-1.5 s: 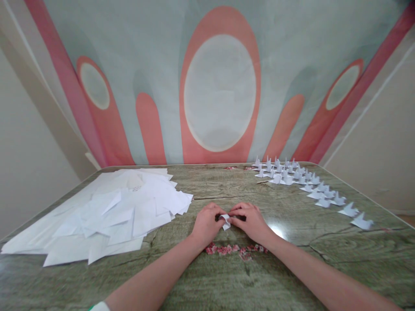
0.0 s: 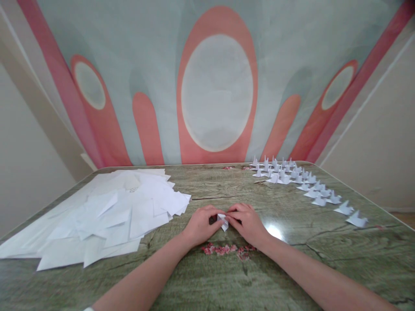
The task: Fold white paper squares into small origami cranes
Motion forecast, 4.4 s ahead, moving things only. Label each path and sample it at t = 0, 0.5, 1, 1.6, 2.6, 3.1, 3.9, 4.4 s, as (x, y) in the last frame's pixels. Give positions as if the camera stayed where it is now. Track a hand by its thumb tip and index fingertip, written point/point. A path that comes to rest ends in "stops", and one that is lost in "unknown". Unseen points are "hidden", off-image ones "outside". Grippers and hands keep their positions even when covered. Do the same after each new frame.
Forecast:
left hand: (224, 221)/(227, 216) (224, 218)/(228, 215) (224, 218)/(227, 217) (224, 217)/(227, 216) (225, 221)/(227, 217) (224, 223)/(228, 217) (226, 224)/(227, 224) (226, 227)/(225, 228)

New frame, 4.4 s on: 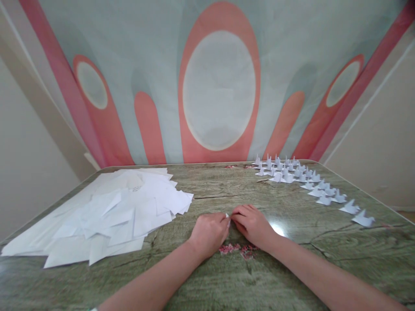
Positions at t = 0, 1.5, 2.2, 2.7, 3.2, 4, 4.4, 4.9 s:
left hand: (229, 226)/(228, 226) (220, 226)/(227, 225) (222, 223)/(230, 222) (223, 222)/(231, 219) (226, 228)/(233, 217) (230, 229)/(234, 218) (229, 223)/(234, 217) (231, 227)/(233, 217)

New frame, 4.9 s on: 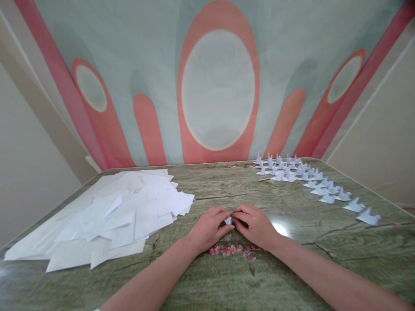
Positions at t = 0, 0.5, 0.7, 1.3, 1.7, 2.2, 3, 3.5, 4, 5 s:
left hand: (233, 228)/(235, 218) (231, 222)/(236, 218) (230, 223)/(236, 217) (225, 224)/(236, 215) (224, 220)/(224, 216) (221, 218)/(222, 218) (226, 222)/(227, 224) (230, 221)/(227, 222) stops

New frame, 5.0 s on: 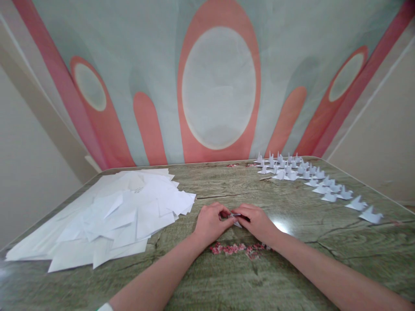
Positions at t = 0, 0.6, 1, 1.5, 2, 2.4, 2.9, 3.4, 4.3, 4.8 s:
left hand: (235, 220)/(230, 218) (231, 222)/(230, 217) (231, 219)/(231, 217) (231, 218)/(231, 219) (230, 217)/(230, 219) (228, 218)/(225, 221) (230, 219)/(224, 223) (230, 219)/(225, 223) (228, 221)/(226, 223) (226, 222)/(227, 221)
right hand: (237, 217)/(231, 216) (235, 219)/(233, 215) (236, 217)/(232, 215) (236, 217)/(232, 215) (237, 219)/(233, 218) (237, 220)/(232, 217) (242, 220)/(238, 220) (243, 229)/(235, 226) (237, 221)/(238, 224) (241, 227)/(236, 227)

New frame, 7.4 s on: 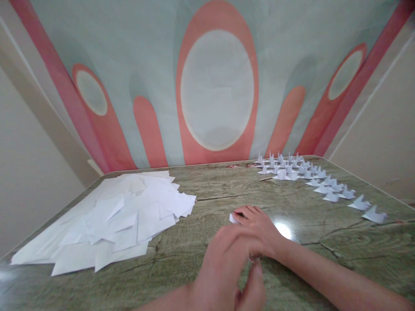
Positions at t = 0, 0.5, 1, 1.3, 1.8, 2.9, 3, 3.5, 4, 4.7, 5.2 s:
small partly folded white paper: (233, 219) (231, 217) (234, 209) (232, 207) (233, 208) (234, 206) (233, 206) (234, 208) (234, 209) (233, 207) (233, 206)
left hand: (253, 267)/(262, 255) (245, 237)/(238, 223) (241, 228)/(236, 210) (240, 229)/(238, 214) (240, 231)/(236, 212) (235, 224)/(236, 209) (235, 224)/(236, 210) (235, 225)/(235, 211) (236, 226)/(235, 211) (232, 222)/(236, 212) (232, 222)/(234, 213)
right hand: (237, 227)/(232, 221) (238, 227)/(233, 221) (239, 217)/(232, 207) (240, 208)/(231, 204) (242, 206)/(236, 208) (243, 208)/(234, 206) (243, 208)/(234, 206) (241, 214)/(230, 203) (239, 214)/(228, 207) (237, 208)/(230, 206) (235, 203)/(236, 207)

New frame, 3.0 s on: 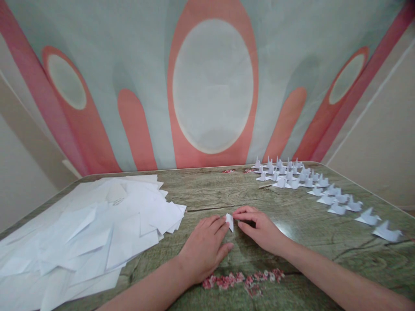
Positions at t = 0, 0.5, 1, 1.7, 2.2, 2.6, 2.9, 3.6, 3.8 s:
right hand: (240, 224)/(230, 221) (239, 232)/(225, 218) (237, 231)/(223, 222) (234, 223)/(226, 221) (231, 217)/(232, 221) stops

